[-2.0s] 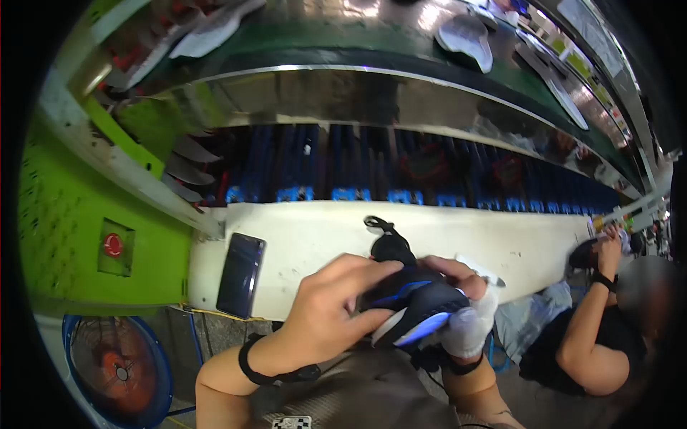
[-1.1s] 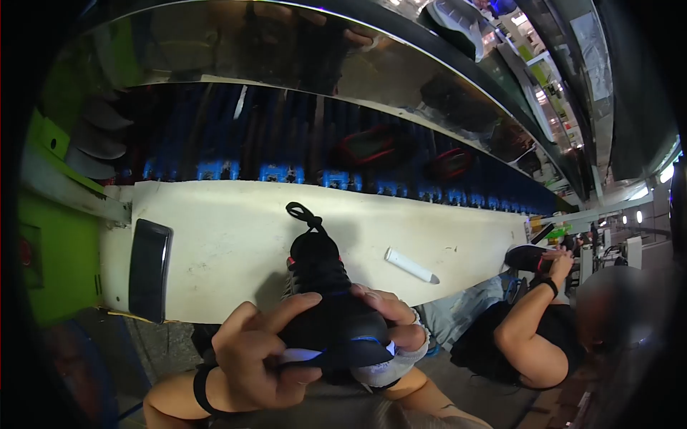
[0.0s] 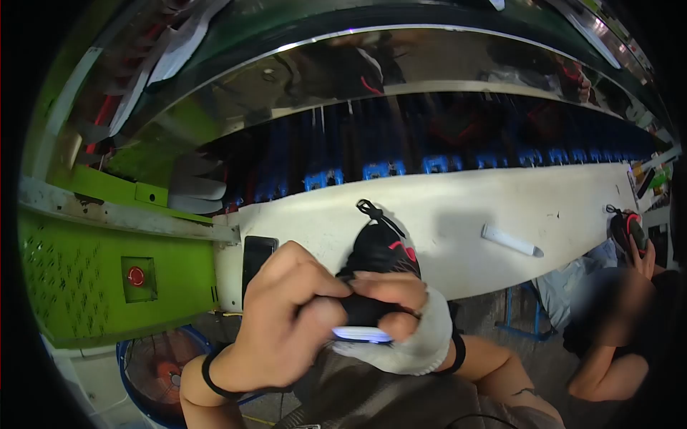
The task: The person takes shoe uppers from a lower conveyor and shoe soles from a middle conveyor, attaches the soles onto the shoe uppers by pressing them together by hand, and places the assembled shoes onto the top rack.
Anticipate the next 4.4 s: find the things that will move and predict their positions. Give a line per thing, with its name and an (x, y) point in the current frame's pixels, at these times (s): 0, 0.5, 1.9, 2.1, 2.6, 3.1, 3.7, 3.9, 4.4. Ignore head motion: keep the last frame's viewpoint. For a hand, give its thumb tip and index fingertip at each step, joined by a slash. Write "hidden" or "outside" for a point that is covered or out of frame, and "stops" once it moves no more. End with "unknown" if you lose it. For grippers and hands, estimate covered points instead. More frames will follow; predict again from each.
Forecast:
black shoe upper with red trim: (378, 268) (337, 262) (376, 233) (388, 238) (292, 295) (275, 265) (354, 259) (309, 241) (289, 271)
white sole with black tread: (361, 332) (321, 299) (376, 277) (389, 267) (344, 293) (323, 252) (378, 228) (341, 221) (294, 308)
left hand: (336, 301)/(330, 292) (308, 296)/(298, 247) (398, 282)/(362, 254) (388, 286)/(375, 240) (293, 333)/(278, 262) (283, 296)/(274, 226) (334, 288)/(332, 217) (299, 268)/(299, 193) (248, 299)/(264, 283)
right hand: (341, 339)/(378, 318) (348, 305)/(369, 286) (384, 282)/(407, 230) (398, 257)/(442, 217) (360, 289)/(362, 230) (346, 259)/(323, 186) (367, 239)/(346, 195) (342, 233)/(340, 176) (340, 310)/(326, 253)

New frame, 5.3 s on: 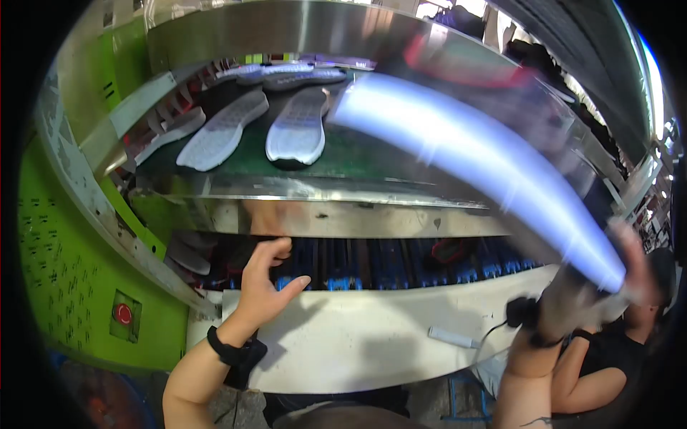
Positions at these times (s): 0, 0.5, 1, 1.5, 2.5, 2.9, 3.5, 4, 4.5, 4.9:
black shoe upper with red trim: hidden hidden hidden hidden (320, 333) (349, 345) (373, 356) (366, 352) (345, 334) (325, 339)
white sole with black tread: (223, 131) (223, 131) (223, 131) (223, 131) (423, 321) (422, 320) (382, 385) (376, 383) (334, 373) (318, 371)
white sole with black tread: (297, 129) (297, 129) (343, 138) (436, 162) stops
black shoe upper with red trim: hidden hidden (346, 257) (369, 260) stops
left hand: (298, 277)/(276, 231) (285, 266)/(268, 246) (337, 251)/(335, 232) (254, 249)/(248, 226) (367, 373)/(373, 353) (339, 344)/(324, 318) (357, 376)/(344, 370) (375, 390)/(340, 374) (344, 348)/(331, 338) (312, 338)/(290, 341)
right hand: (575, 227)/(611, 214) (358, 67)/(371, 18) (387, 171)/(394, 164) (367, 185)/(362, 143) (457, 285)/(456, 284) (464, 308)/(451, 300) (379, 379)/(402, 374) (371, 380)/(397, 371) (316, 380)/(339, 369) (306, 378)/(330, 365)

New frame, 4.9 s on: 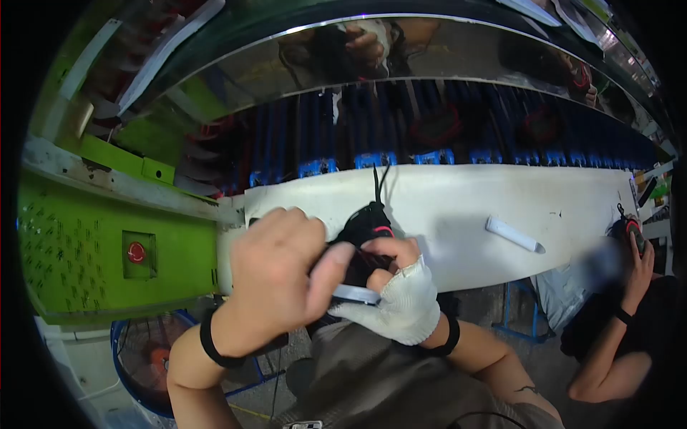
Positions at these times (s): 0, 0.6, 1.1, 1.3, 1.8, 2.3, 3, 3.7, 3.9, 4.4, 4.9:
black shoe upper with red trim: (363, 245) (331, 244) (433, 222) (430, 223) (384, 224) (403, 229) (310, 261) (392, 237) (385, 240) (319, 221) (358, 229)
white sole with black tread: (354, 295) (317, 287) (462, 248) (446, 250) (398, 264) (404, 255) (369, 244) (433, 205) (426, 208) (353, 194) (361, 259)
left hand: (337, 248)/(300, 256) (339, 273)/(296, 246) (438, 302)/(427, 242) (430, 273)/(409, 246) (399, 274)/(370, 254) (407, 276)/(415, 208) (314, 290)/(312, 209) (369, 266)/(371, 195) (359, 262)/(369, 185) (311, 248)/(307, 171) (314, 277)/(320, 229)
right hand: (340, 303)/(374, 283) (333, 288)/(357, 262) (472, 249)/(502, 185) (441, 268)/(482, 188) (403, 268)/(398, 211) (413, 235)/(442, 221) (334, 309)/(326, 174) (405, 222)/(404, 169) (391, 203)/(386, 173) (352, 243)/(364, 189) (388, 274)/(406, 237)

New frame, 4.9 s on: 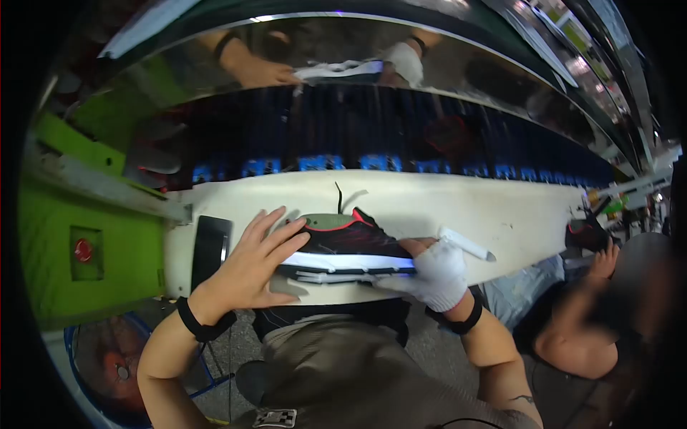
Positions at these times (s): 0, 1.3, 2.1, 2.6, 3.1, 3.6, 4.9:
white sole with black tread: hidden (166, 5) (166, 5) (166, 5) (166, 5) (166, 5) (390, 79)
black shoe upper with red trim: hidden (185, 136) (210, 156) (365, 126) (338, 128) (342, 135) (294, 120)
left hand: (295, 288)/(307, 236) (290, 183)/(282, 154) (211, 158)/(197, 138) (340, 139)/(344, 102) (325, 146)/(325, 104) (345, 144)/(340, 105) (240, 173)/(227, 117)

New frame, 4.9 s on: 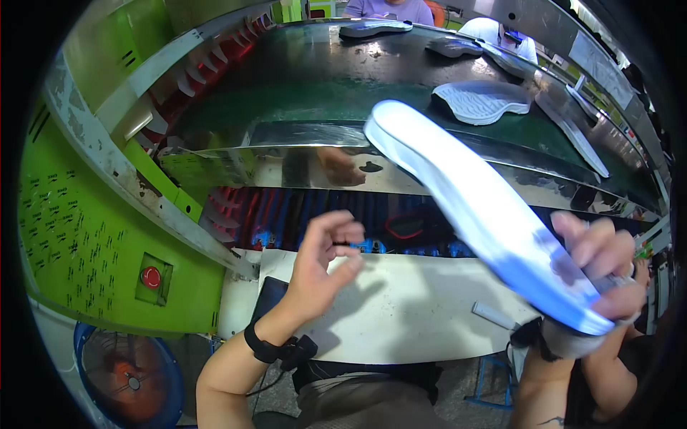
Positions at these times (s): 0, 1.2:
white sole with black tread: (488, 214) (428, 312)
left hand: (365, 262)/(346, 209) (265, 222)/(254, 202)
right hand: (579, 327)/(588, 309) (466, 312)/(466, 303)

